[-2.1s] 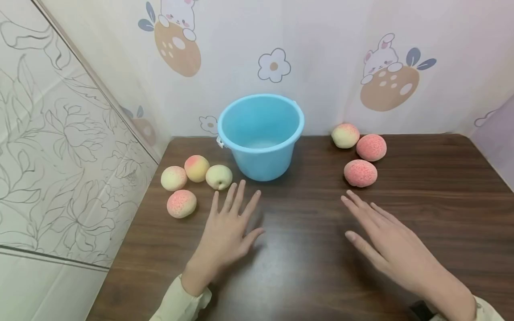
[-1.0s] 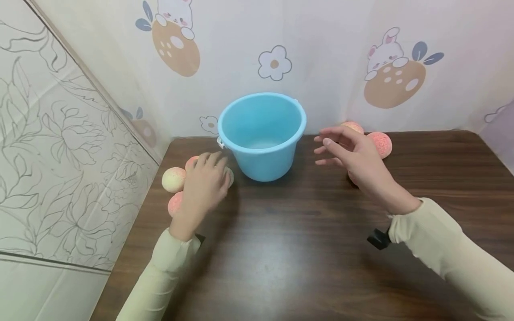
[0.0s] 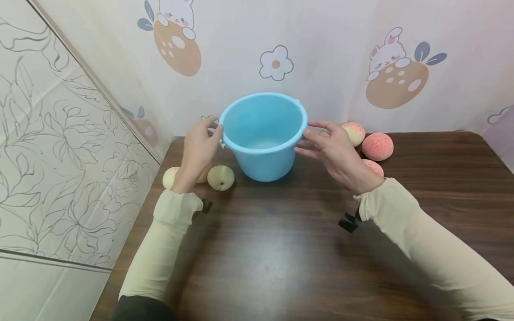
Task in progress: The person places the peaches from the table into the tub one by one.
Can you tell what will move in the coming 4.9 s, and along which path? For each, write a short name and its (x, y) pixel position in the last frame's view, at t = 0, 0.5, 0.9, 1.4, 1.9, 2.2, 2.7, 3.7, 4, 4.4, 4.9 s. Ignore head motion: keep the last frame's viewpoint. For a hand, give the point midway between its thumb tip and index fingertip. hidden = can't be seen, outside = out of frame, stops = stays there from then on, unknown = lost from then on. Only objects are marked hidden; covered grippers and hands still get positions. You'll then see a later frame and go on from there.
light blue plastic tub: (263, 136) (266, 136) (271, 141) (278, 148) (282, 153) (285, 157) (294, 167) (299, 174) stops
left hand: (227, 120) (232, 123) (237, 131) (238, 138) (242, 134) (247, 138) (252, 153) (235, 162) (237, 168) (240, 175) (240, 176)
right hand: (314, 126) (315, 126) (321, 129) (333, 136) (338, 138) (343, 140) (354, 147) (360, 152) stops

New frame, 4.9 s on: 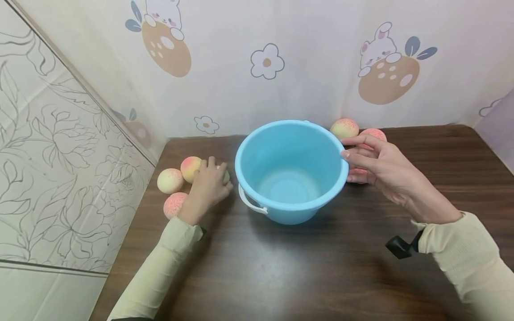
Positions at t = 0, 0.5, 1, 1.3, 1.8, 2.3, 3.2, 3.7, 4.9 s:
pale greenish-yellow peach: (218, 177) (216, 169) (210, 153) (212, 146) (222, 136) (238, 140) (274, 154) (282, 172) (281, 192)
left hand: (235, 176) (232, 167) (227, 150) (228, 145) (239, 137) (255, 143) (291, 160) (298, 180) (295, 201)

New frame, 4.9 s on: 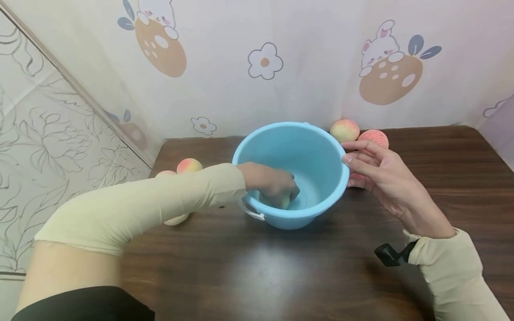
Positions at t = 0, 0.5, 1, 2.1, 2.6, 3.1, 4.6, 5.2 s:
left hand: (294, 206) (292, 207) (298, 203) (293, 169) (260, 162) (228, 172) (191, 201) (193, 204)

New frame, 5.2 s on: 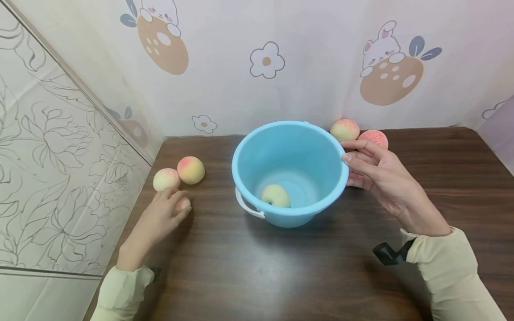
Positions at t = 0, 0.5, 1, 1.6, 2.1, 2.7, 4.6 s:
pink speckled peach: (177, 207) (177, 206) (177, 199) (179, 181) (188, 169) (206, 151) (276, 154)
left hand: (194, 202) (192, 203) (193, 198) (195, 177) (204, 164) (223, 150) (292, 160)

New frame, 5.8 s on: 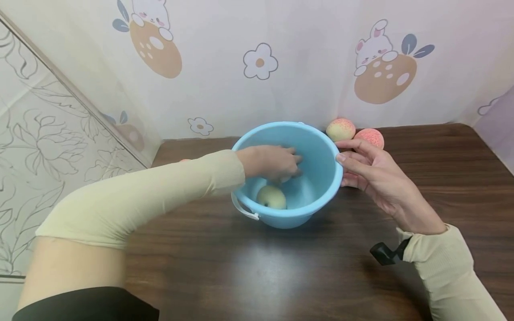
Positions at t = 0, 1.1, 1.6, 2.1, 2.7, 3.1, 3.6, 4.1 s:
left hand: (297, 179) (303, 169) (296, 152) (279, 141) (263, 143) (255, 144) (244, 142) (232, 148)

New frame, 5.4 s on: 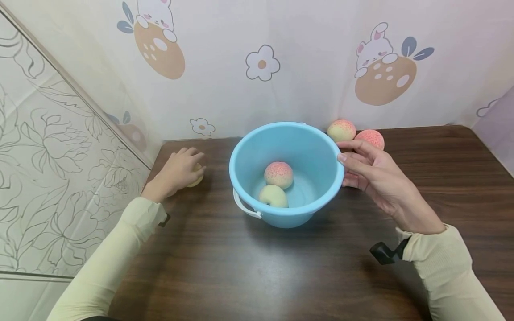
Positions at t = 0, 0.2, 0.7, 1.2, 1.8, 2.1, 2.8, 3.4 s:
yellow peach with red blush: (191, 174) (191, 174) (190, 174) (191, 173) (192, 173) (193, 170) (202, 158) (218, 147)
left hand: (211, 161) (209, 162) (207, 165) (209, 166) (209, 166) (209, 163) (220, 152) (236, 143)

